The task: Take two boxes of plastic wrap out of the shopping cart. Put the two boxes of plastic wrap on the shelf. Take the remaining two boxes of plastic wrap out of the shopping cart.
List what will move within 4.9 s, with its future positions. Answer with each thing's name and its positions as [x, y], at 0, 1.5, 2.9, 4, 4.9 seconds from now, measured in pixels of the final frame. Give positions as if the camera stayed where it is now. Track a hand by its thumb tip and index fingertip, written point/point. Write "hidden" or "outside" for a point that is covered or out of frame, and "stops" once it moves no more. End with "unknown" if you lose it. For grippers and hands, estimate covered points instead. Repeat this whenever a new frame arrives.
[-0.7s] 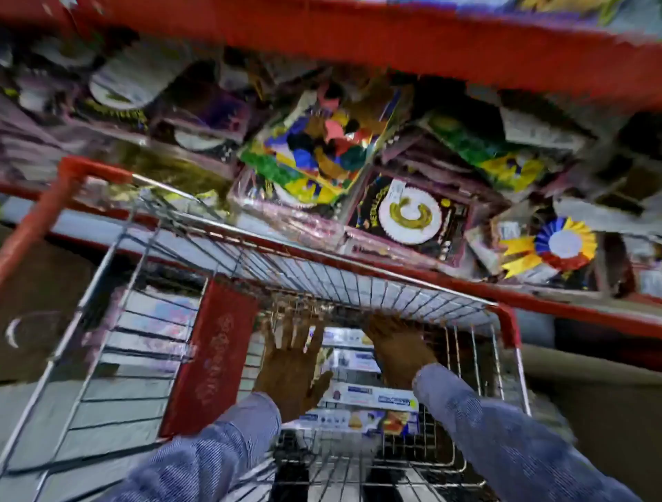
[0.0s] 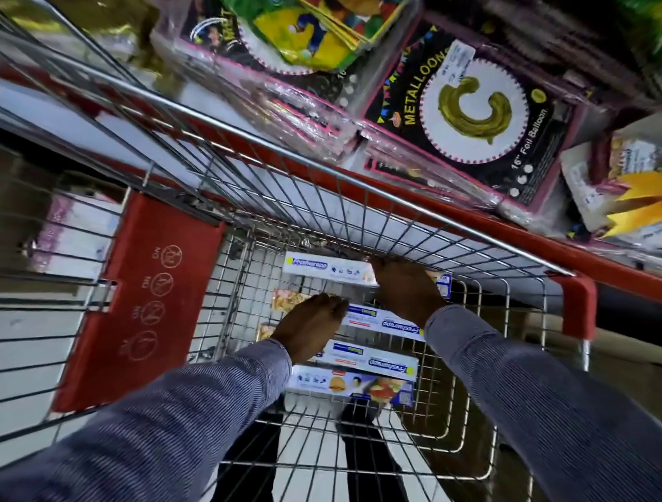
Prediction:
white and blue plastic wrap box: [341, 354] [341, 354] [341, 354] [341, 354] [329, 292]

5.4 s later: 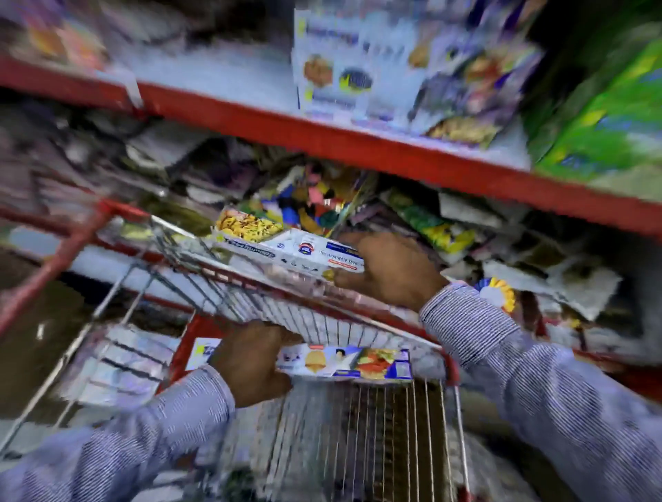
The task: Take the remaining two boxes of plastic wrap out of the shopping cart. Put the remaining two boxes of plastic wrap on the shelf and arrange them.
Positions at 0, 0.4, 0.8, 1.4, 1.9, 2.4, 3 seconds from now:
white and blue plastic wrap box: [305, 252] [359, 45] [409, 22] [411, 30] outside outside outside
white and blue plastic wrap box: [302, 360] [366, 193] [422, 93] [426, 25] [424, 10] outside [414, 15]
left hand: [288, 382]/[298, 349] [323, 216]/[342, 180] [366, 123]/[399, 93] [375, 55]/[388, 34] [405, 36]/[411, 5] [382, 36]/outside [366, 56]/outside
right hand: [329, 278]/[333, 248] [396, 79]/[417, 66] [435, 28]/outside outside [459, 23]/[458, 12] [461, 32]/outside [451, 51]/outside

